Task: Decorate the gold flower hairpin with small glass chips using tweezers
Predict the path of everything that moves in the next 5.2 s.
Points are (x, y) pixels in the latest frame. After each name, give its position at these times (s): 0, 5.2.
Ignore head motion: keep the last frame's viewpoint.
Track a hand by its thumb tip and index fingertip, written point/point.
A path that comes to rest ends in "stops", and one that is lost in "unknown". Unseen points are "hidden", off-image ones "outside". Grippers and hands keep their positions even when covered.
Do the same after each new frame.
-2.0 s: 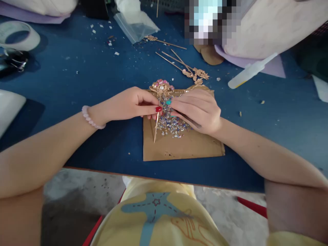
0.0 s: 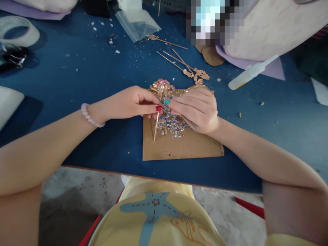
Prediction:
metal tweezers: (183, 118) (203, 111)
right hand: (171, 112)/(165, 104) (194, 111)/(186, 109)

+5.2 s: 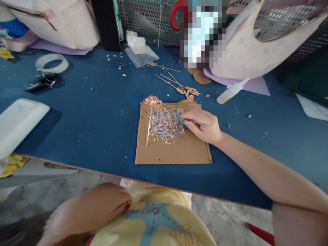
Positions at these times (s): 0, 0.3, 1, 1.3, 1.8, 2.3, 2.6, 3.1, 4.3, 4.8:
gold flower hairpin with pink stones: (151, 115) (151, 115) (151, 115) (151, 115) (151, 115) (151, 115) (151, 115) (176, 132) (170, 125) (169, 128)
metal tweezers: (192, 122) (192, 120) (195, 120) (195, 121) (202, 127) (208, 137) (213, 135) (209, 137) (201, 146) (200, 148)
cardboard sheet with glass chips: (173, 134) (173, 134) (176, 134) (179, 134) (181, 139) (187, 149) (196, 151) stops
right hand: (184, 121)/(178, 120) (184, 120)/(178, 117) (188, 119)/(181, 118) (188, 121)/(181, 120) (192, 126)/(184, 124) (201, 137)/(192, 134) (205, 135)/(197, 130) (199, 138)/(195, 138) (190, 144)/(186, 145) (190, 147)/(188, 150)

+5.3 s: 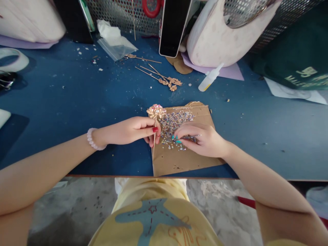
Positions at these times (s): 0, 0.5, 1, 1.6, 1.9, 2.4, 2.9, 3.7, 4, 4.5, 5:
left hand: (160, 131)/(157, 138) (157, 133)/(163, 131) (157, 133)/(164, 131) (157, 134)/(163, 133) (159, 134)/(164, 132) (159, 133)/(164, 133) (157, 134)/(169, 129) (158, 134)/(155, 135) stops

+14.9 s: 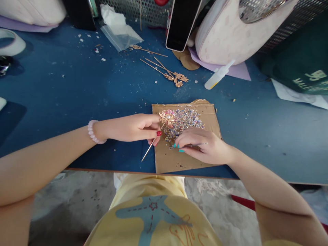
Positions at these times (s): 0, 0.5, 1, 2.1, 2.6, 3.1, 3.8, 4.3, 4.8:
gold flower hairpin with pink stones: (163, 126) (163, 126) (163, 126) (163, 126) (163, 126) (161, 131) (161, 132) (160, 129) (157, 132)
metal tweezers: (189, 146) (190, 148) (189, 148) (190, 149) (193, 148) (207, 143) (205, 140) (205, 138) (179, 174)
left hand: (160, 134)/(159, 136) (160, 135)/(157, 135) (160, 134)/(158, 135) (160, 134)/(157, 135) (160, 136)/(156, 135) (157, 141)/(153, 136) (155, 142)/(159, 138) (159, 139)/(165, 136) (157, 135)/(159, 138)
right hand: (181, 146)/(179, 150) (182, 148)/(181, 152) (181, 147)/(179, 151) (181, 148)/(180, 153) (182, 148)/(181, 151) (192, 143)/(189, 148) (190, 137)/(189, 144) (190, 137)/(188, 141) (178, 178)/(179, 178)

